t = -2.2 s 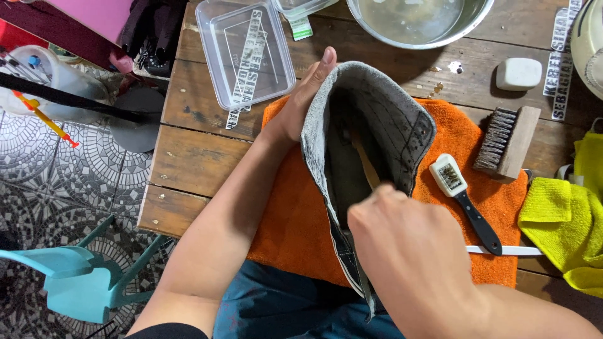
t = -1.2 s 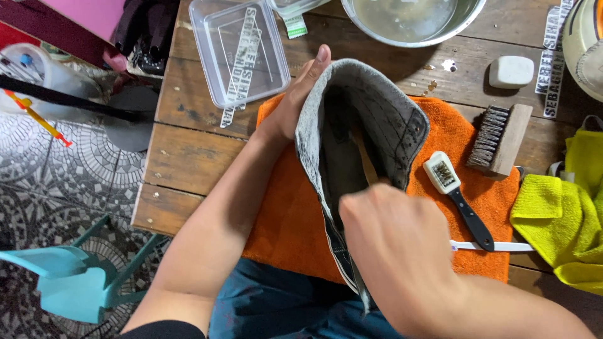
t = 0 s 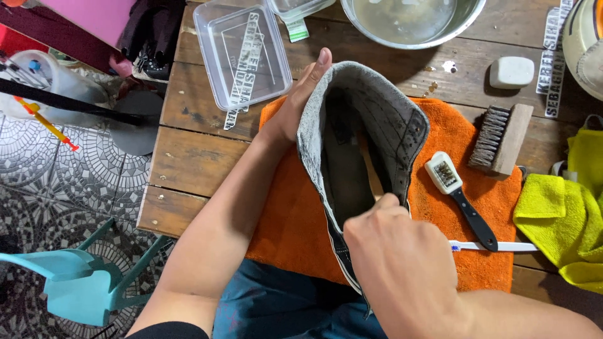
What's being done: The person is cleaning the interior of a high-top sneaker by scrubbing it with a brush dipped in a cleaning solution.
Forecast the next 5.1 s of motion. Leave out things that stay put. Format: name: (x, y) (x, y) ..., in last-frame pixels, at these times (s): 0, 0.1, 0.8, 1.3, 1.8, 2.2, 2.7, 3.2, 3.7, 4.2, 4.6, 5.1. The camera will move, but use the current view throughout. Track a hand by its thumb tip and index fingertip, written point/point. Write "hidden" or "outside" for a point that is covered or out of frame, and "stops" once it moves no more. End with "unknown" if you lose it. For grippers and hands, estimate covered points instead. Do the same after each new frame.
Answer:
bamboo toothbrush: (375, 184) (373, 171) (429, 148) (462, 58) (447, 21) (422, 43) (423, 45) (434, 8) outside (303, 1) outside outside
black high-top sneaker with grey lining: (360, 179) (359, 178) (367, 184) (366, 189) (362, 191) (365, 190) (365, 191) (359, 192) (380, 189) (360, 192) (373, 191) (376, 191)
left hand: (329, 89)/(327, 52) (325, 86)/(328, 51) (323, 58)/(335, 91) (330, 85)/(323, 49) (333, 40)/(361, 45) (342, 41)/(350, 46) (343, 40)/(349, 34) (323, 43)/(341, 96) (342, 85)/(346, 50) (324, 57)/(343, 89) (336, 69)/(348, 42) (341, 80)/(348, 51)
right hand: (394, 222)/(386, 245) (378, 210)/(366, 235) (524, 184)/(472, 179) (499, 72)/(479, 103) (465, 31)/(463, 20) (442, 55)/(435, 37) (441, 57)/(433, 54) (454, 15)/(441, 33) outside/(353, 8) (330, 19)/(339, 29) (339, 13)/(329, 10) outside

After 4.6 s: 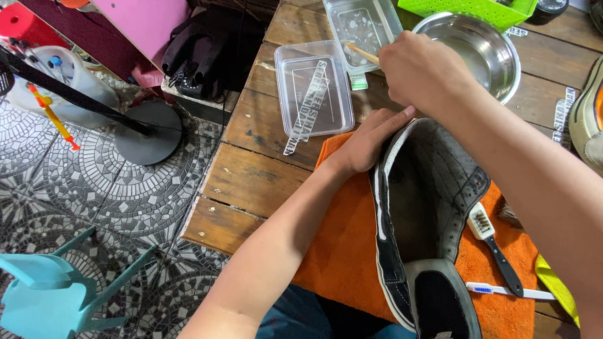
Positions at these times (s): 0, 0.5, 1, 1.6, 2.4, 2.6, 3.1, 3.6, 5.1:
bamboo toothbrush: (379, 60) (390, 51) (383, 51) (416, 46) (374, 48) (375, 46) (417, 53) (419, 68) (508, 90)
left hand: (400, 121)/(420, 102) (401, 130)/(417, 108) (401, 126)/(420, 108) (402, 131)/(417, 108) (403, 125)/(426, 110) (403, 123)/(426, 108) (402, 129)/(419, 106) (418, 111)/(384, 134) (433, 111)/(396, 141)
right hand: (409, 78)/(398, 73) (420, 65)/(413, 60) (413, 69)/(406, 64) (453, 64)/(443, 76) (391, 69)/(385, 73) (395, 65)/(390, 68) (429, 50)/(437, 71) (423, 65)/(438, 84) (514, 96)/(517, 87)

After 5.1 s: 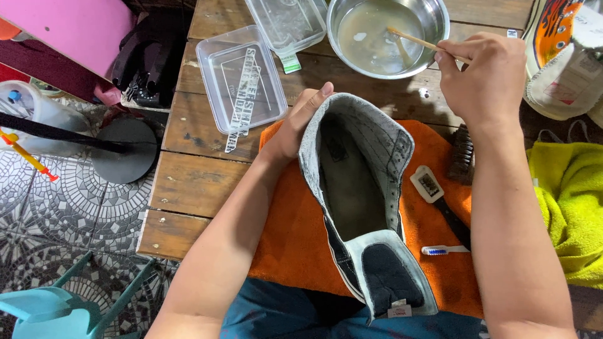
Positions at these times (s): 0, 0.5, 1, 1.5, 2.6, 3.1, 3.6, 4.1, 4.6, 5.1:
bamboo toothbrush: (433, 47) (459, 43) (466, 65) (474, 52) (424, 193) (370, 191) (360, 186) (354, 201) (344, 191) (350, 175)
left hand: (334, 85)/(311, 122) (334, 85)/(311, 122) (331, 86)/(313, 125) (333, 86)/(312, 122) (325, 89)/(308, 125) (321, 88)/(340, 101) (322, 103)/(330, 77) (327, 87)/(315, 127) (322, 88)/(342, 104) (325, 83)/(317, 115)
right hand: (440, 52)/(441, 42) (480, 45)/(465, 54) (487, 74)/(478, 93) (486, 62)/(472, 73) (450, 229)/(434, 200) (401, 244)/(383, 196) (381, 235)/(373, 204) (374, 249)/(366, 206) (363, 229)/(350, 191) (364, 201)/(357, 204)

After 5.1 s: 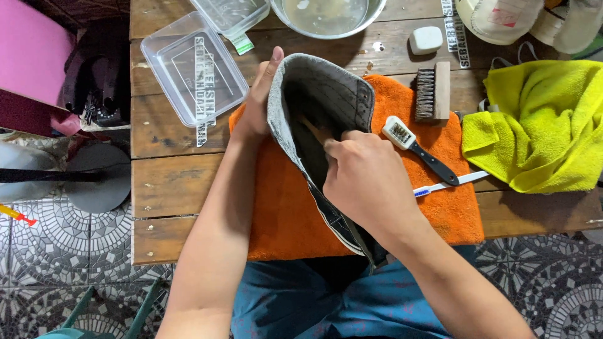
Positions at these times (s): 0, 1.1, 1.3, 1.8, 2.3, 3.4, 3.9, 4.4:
bamboo toothbrush: (322, 138) (320, 120) (312, 135) (322, 122) stops
left hand: (276, 51)/(277, 87) (278, 52)/(271, 95) (277, 51)/(272, 94) (277, 52)/(270, 93) (276, 52)/(272, 94) (274, 50)/(276, 85) (273, 60)/(300, 50) (279, 50)/(270, 95)
right hand: (341, 159)/(335, 164) (345, 153)/(340, 158) (337, 165)/(321, 149) (349, 156)/(341, 157) (350, 151)/(343, 153) (348, 153)/(340, 158) (343, 146)/(340, 157) (354, 148)/(345, 164)

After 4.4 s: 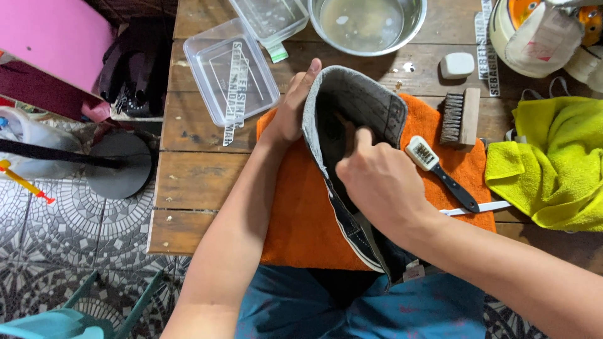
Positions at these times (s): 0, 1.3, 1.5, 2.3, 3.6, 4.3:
bamboo toothbrush: (350, 132) (360, 141) (362, 141) (355, 141) (373, 159) (367, 154)
left hand: (319, 60)/(303, 102) (313, 66)/(305, 101) (316, 66)/(308, 104) (311, 67)/(340, 75) (315, 62)/(308, 93) (314, 63)/(309, 95)
right hand: (378, 162)/(367, 176) (372, 171)/(368, 178) (383, 175)/(377, 180) (368, 168)/(363, 175) (389, 194)/(383, 189) (380, 187)/(374, 195)

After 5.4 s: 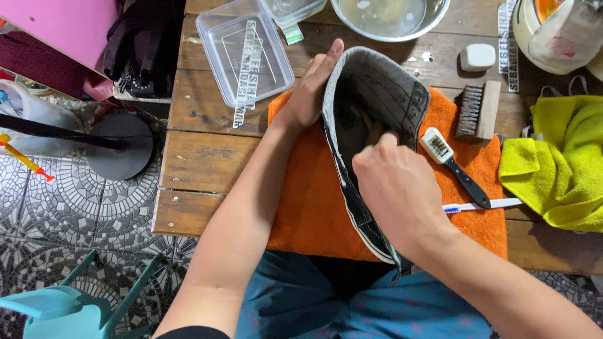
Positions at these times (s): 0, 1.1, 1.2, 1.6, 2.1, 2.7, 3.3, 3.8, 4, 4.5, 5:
bamboo toothbrush: (374, 132) (363, 119) (360, 123) (361, 123) (365, 142) (359, 133) (359, 122) (361, 134) (361, 130) (355, 131) (367, 149)
left hand: (340, 42)/(328, 87) (338, 65)/(345, 31) (341, 70)/(345, 36) (335, 44)/(326, 78) (330, 68)/(337, 38) (336, 44)/(346, 74) (333, 43)/(338, 80) (332, 42)/(339, 76) (333, 42)/(339, 77) (338, 45)/(322, 87) (329, 44)/(340, 75)
right hand: (382, 163)/(374, 172) (375, 151)/(368, 160) (371, 150)/(368, 152) (376, 152)/(371, 162) (384, 170)/(373, 162) (371, 160)/(365, 169) (373, 151)/(366, 158) (372, 167)/(367, 175) (375, 160)/(370, 168) (372, 162)/(365, 166) (388, 180)/(380, 182)

